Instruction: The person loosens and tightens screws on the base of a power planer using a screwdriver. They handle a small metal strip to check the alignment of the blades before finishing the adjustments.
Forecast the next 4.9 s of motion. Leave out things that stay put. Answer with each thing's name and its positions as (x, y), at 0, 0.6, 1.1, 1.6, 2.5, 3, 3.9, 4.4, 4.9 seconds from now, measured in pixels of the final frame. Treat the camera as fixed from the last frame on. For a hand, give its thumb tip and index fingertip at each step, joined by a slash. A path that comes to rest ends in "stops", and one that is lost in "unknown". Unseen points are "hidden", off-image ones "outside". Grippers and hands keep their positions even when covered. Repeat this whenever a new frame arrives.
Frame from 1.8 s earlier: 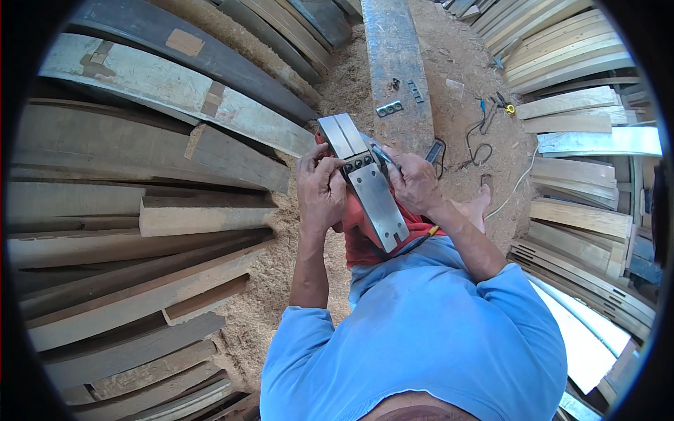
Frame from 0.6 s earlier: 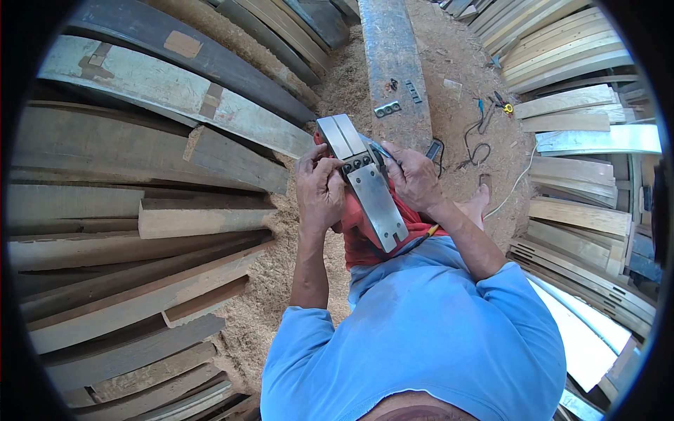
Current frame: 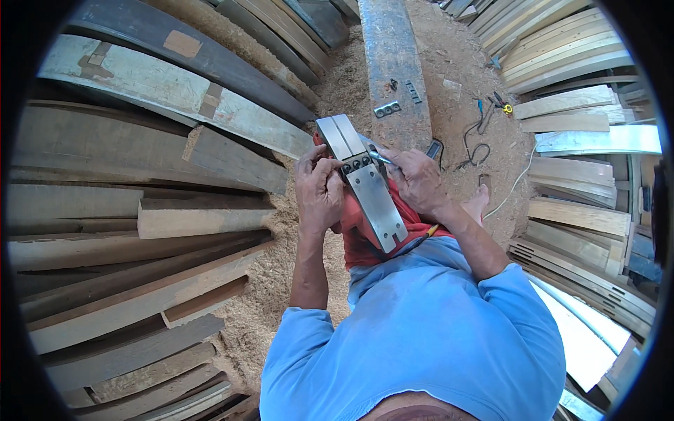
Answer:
metal T-handle socket wrench: (380, 158) (376, 164) (361, 170) (358, 169) (416, 140) stops
steel try square with black handle: (434, 149) (434, 149) (434, 149) (434, 149) (426, 165) (427, 169) (417, 215) (403, 231) (389, 244)
right hand: (393, 168)/(381, 150) (383, 166)/(376, 158) (377, 176)/(364, 163) (366, 167)/(363, 167) (428, 148)/(435, 134) (426, 156)/(424, 150) (448, 199)/(443, 193) (440, 213)/(433, 204) (426, 227)/(420, 221)

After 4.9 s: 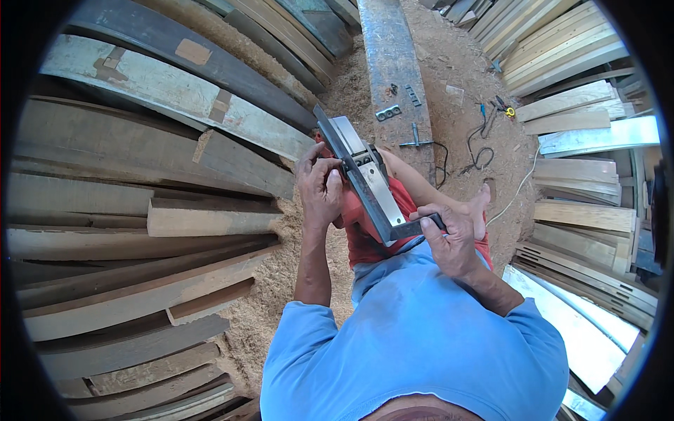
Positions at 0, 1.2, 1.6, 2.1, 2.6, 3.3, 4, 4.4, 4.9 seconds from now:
metal T-handle socket wrench: (416, 141) (416, 141) (416, 141) (416, 134) (364, 152) (352, 160) (404, 128) (415, 136) (415, 136)
steel try square with black handle: (379, 219) (425, 159) (422, 155) (401, 135) (401, 135) (401, 135) (401, 135) (401, 135) (409, 151)
left hand: (334, 174)/(338, 162) (339, 166)/(317, 143) (340, 165)/(320, 147) (339, 159)/(324, 142) (346, 160)/(325, 141) (338, 158)/(323, 143) (332, 160)/(321, 145) stops
right hand: (424, 219)/(419, 214) (437, 151)/(434, 148) (433, 154)/(439, 145) (416, 139)/(419, 136) (379, 154)/(381, 153) (371, 168)/(365, 160) (405, 136)/(401, 131) (426, 141)/(425, 133) (437, 152)/(436, 147)

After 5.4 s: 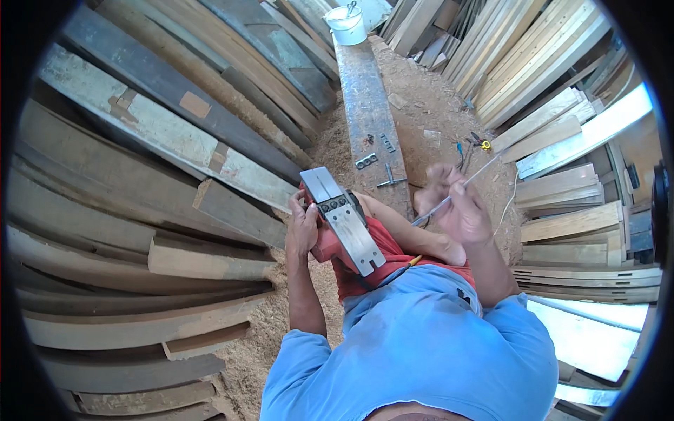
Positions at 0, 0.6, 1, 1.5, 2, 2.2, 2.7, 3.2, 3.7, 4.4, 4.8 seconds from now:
steel try square with black handle: (447, 200) (340, 262) (329, 277) (324, 274) (323, 275) (324, 273) (325, 270) (327, 269) (330, 268) (379, 224) (375, 208)
right hand: (451, 189)/(424, 174) (357, 264)/(356, 280) (344, 282)/(348, 301) (347, 276)/(350, 296) (346, 275)/(350, 296) (346, 276)/(351, 295) (346, 277)/(351, 296) (347, 276)/(353, 296) (347, 277)/(354, 296) (448, 209)/(444, 218) (440, 221)/(434, 229)

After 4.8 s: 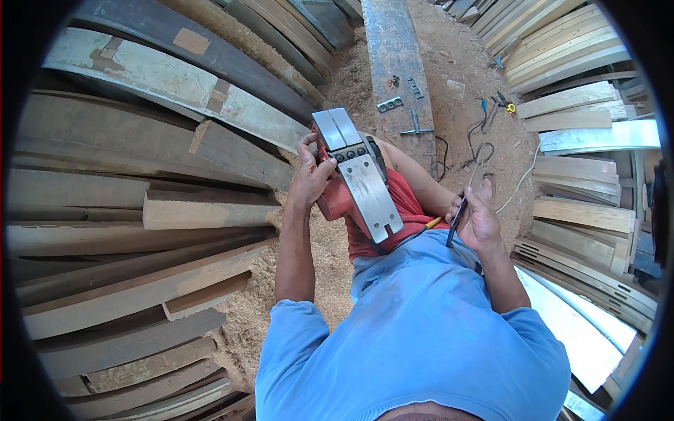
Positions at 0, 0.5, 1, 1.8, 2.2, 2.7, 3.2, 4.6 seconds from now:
steel try square with black handle: (465, 197) (388, 205) (361, 233) (355, 238) (361, 236) (362, 234) (484, 198) (471, 167)
left hand: (332, 159)/(316, 137) (330, 145)/(319, 130) (334, 145)/(319, 127) (331, 144)/(317, 127) (332, 142)/(319, 127) (331, 143)/(317, 127) (338, 154)/(319, 133) (317, 161)/(315, 142)
right hand: (471, 184)/(463, 192) (396, 218)/(391, 241) (366, 248)/(369, 271) (366, 250)/(369, 275) (368, 250)/(370, 272) (369, 248)/(372, 271) (493, 175)/(484, 181) (510, 150)/(512, 146)

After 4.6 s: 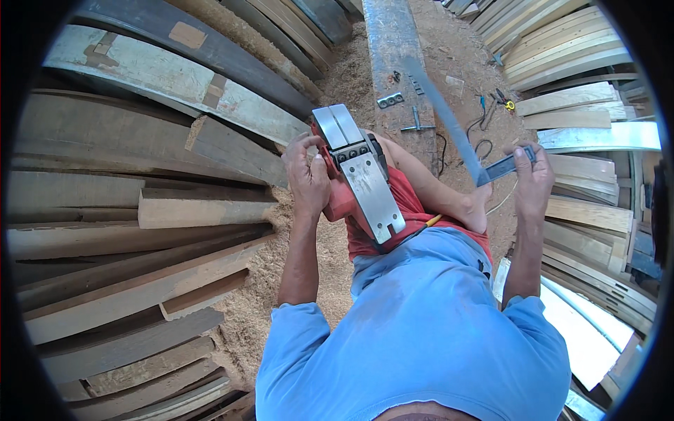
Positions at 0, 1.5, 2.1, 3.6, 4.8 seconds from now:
steel try square with black handle: (473, 165) (373, 216) hidden (371, 219) (369, 219)
left hand: (315, 159)/(313, 139) (319, 164)/(329, 150) stops
right hand: (513, 148)/(514, 145) (415, 218)/(418, 207) unknown

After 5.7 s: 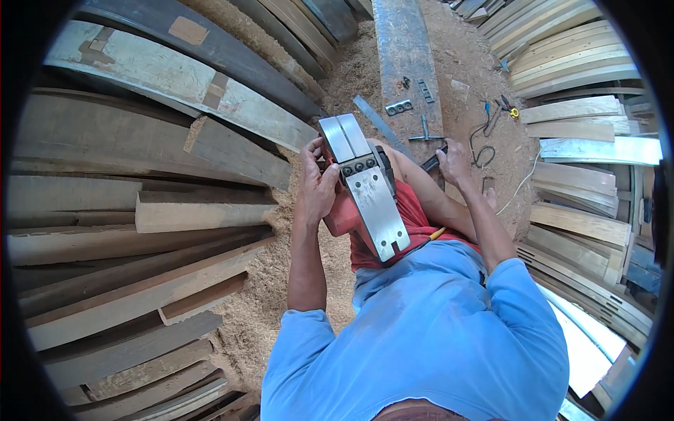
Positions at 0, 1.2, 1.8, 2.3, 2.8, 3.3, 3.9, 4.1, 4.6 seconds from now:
metal T-handle socket wrench: (425, 134) (373, 161) (363, 161) (362, 161) (362, 160) (367, 162) (364, 162) (364, 162) (360, 171)
steel try square with black handle: (413, 160) (394, 144) stops
left hand: (332, 164)/(320, 140) (329, 179)/(340, 165) stops
right hand: (436, 153)/(444, 140) (387, 176)/(375, 150) (382, 180)/(367, 159) (381, 179)/(366, 158) (381, 177)/(366, 155) (386, 176)/(371, 156) (382, 179)/(367, 158) (385, 179)/(368, 157) (374, 182)/(363, 167)

